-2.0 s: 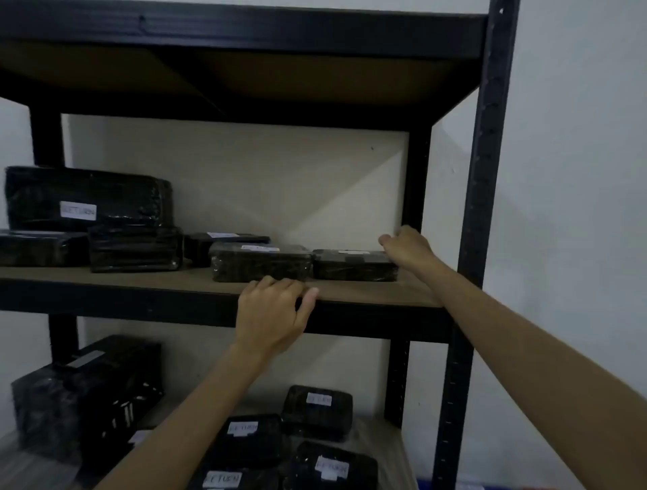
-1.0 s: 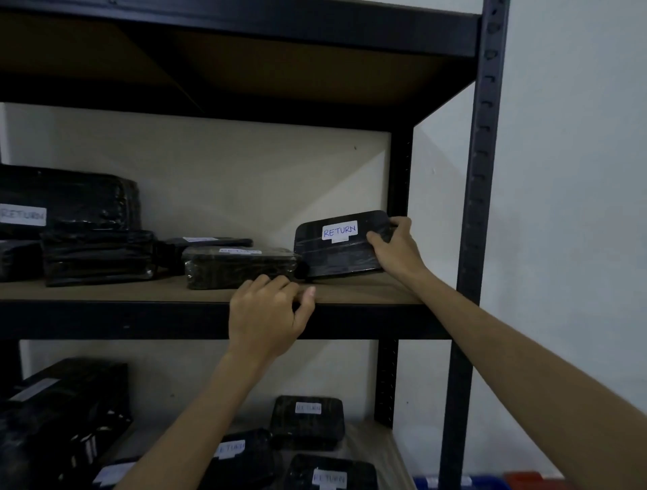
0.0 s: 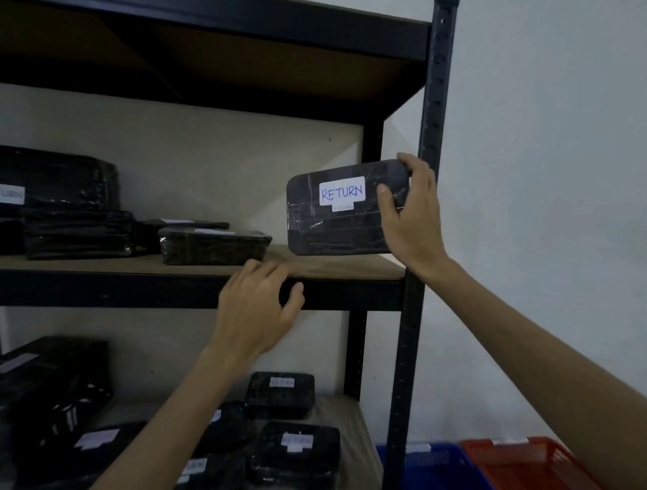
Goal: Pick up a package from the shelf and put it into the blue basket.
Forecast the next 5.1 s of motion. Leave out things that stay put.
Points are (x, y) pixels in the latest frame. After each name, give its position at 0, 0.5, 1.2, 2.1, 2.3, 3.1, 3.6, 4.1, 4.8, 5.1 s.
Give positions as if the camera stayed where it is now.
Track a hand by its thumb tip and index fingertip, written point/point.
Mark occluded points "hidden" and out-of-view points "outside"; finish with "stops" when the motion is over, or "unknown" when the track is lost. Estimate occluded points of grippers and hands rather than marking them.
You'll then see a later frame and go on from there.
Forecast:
flat black wrapped package: (347, 208) (542, 288) (566, 414) outside outside (411, 489) (398, 481) (406, 489) stops
left hand: (297, 282)/(291, 280) (434, 368)/(418, 347) outside/(477, 484) outside outside outside outside outside (507, 462)/(479, 428) (412, 385)/(395, 351)
right hand: (383, 182)/(401, 155) (559, 256)/(566, 225) (580, 389)/(579, 367) (455, 489)/(455, 476) outside/(460, 481) outside/(425, 471) outside/(413, 466) (462, 480)/(458, 441) (529, 422)/(512, 367) (476, 371)/(466, 312)

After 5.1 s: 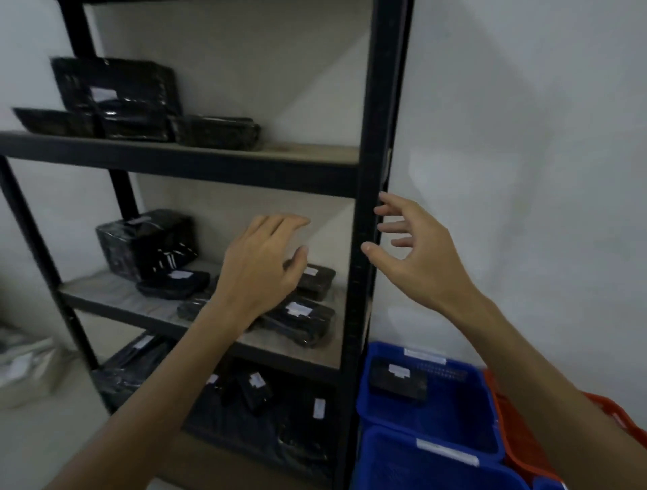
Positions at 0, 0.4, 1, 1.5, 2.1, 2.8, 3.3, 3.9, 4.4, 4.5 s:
wide glossy black wrapped package: (215, 132) (215, 132) (215, 132) (215, 132) (214, 117) (215, 104) (307, 152) (503, 305) (484, 374) (474, 380)
left hand: (302, 246)/(303, 220) (198, 176)/(200, 156) (162, 149)/(166, 148) (158, 151)/(164, 151) (160, 154)/(165, 152) (164, 162)/(175, 152) (254, 220)/(267, 200) (399, 374)/(405, 349) (402, 433)/(405, 407) (398, 444)/(401, 416)
right hand: (362, 243)/(378, 190) (245, 178)/(257, 133) (242, 89)/(260, 82) (247, 115)/(275, 111) (243, 108)/(264, 95) (247, 91)/(262, 60) (368, 135)/(377, 96) (560, 294)/(573, 263) (517, 370)/(521, 350) (503, 376)/(507, 358)

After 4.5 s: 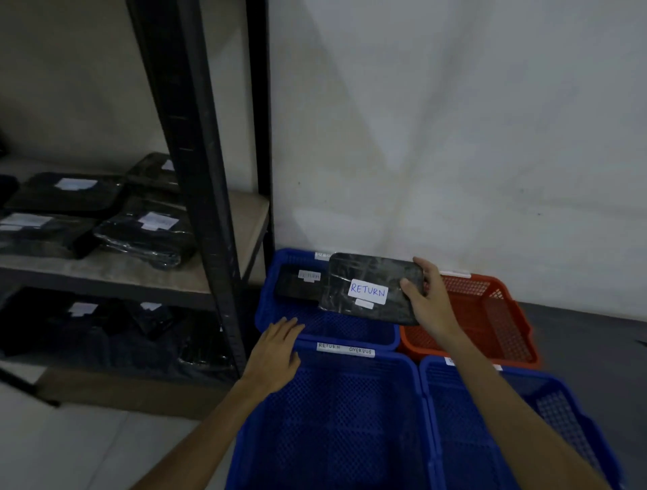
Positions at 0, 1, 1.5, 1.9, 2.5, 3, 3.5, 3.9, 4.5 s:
wide glossy black wrapped package: (372, 288) (316, 319) (302, 314) stops
left hand: (294, 357)/(299, 327) (297, 361)/(296, 335) (294, 365)/(294, 340) (283, 342)/(286, 308) outside outside outside outside outside
right hand: (404, 279)/(410, 259) (330, 314)/(346, 311) (317, 311)/(336, 307) (336, 297)/(351, 271) (126, 101)/(127, 7) unknown

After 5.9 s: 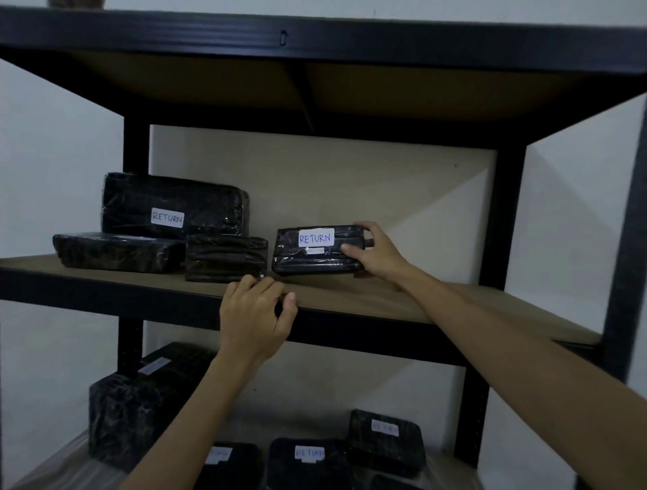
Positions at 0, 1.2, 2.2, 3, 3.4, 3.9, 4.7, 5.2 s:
narrow black wrapped package: (319, 250) outside outside outside outside outside outside outside
left hand: (289, 291)/(283, 301) (579, 460)/(553, 417) outside outside outside outside outside outside
right hand: (342, 247)/(353, 224) outside outside outside outside outside outside outside

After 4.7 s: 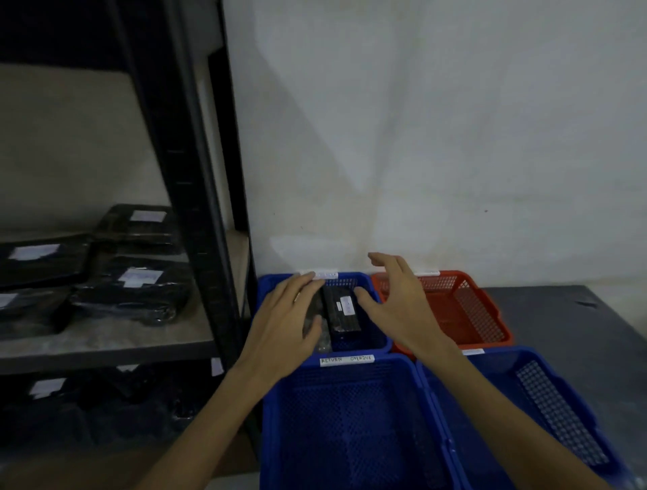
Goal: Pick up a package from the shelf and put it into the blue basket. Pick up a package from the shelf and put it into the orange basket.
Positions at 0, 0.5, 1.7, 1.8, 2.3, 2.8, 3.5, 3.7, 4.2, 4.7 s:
left hand: (318, 313)/(320, 278) (23, 231)/(38, 142) unknown
right hand: (356, 287)/(367, 253) (125, 188)/(139, 109) outside outside outside outside outside outside outside unknown

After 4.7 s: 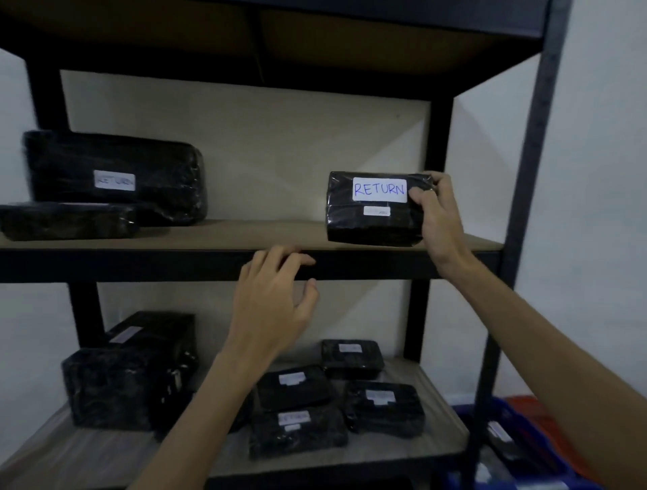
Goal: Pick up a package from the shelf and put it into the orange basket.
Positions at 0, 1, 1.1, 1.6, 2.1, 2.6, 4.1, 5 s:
small thick black wrapped package: (378, 208) (634, 366) (630, 368) (625, 384) (603, 406) (574, 431) (597, 418) (641, 391)
left hand: (310, 281)/(309, 265) (573, 417)/(570, 405) (575, 411)/(570, 401) (574, 430)/(574, 420) (570, 432)/(563, 420) (553, 440)/(537, 418) (552, 438)/(537, 423) (586, 417)/(567, 396)
right hand: (414, 192)/(413, 182) outside outside outside/(638, 361) (616, 394)/(608, 386) (585, 422)/(582, 418) (598, 422)/(621, 424) (625, 396)/(616, 383)

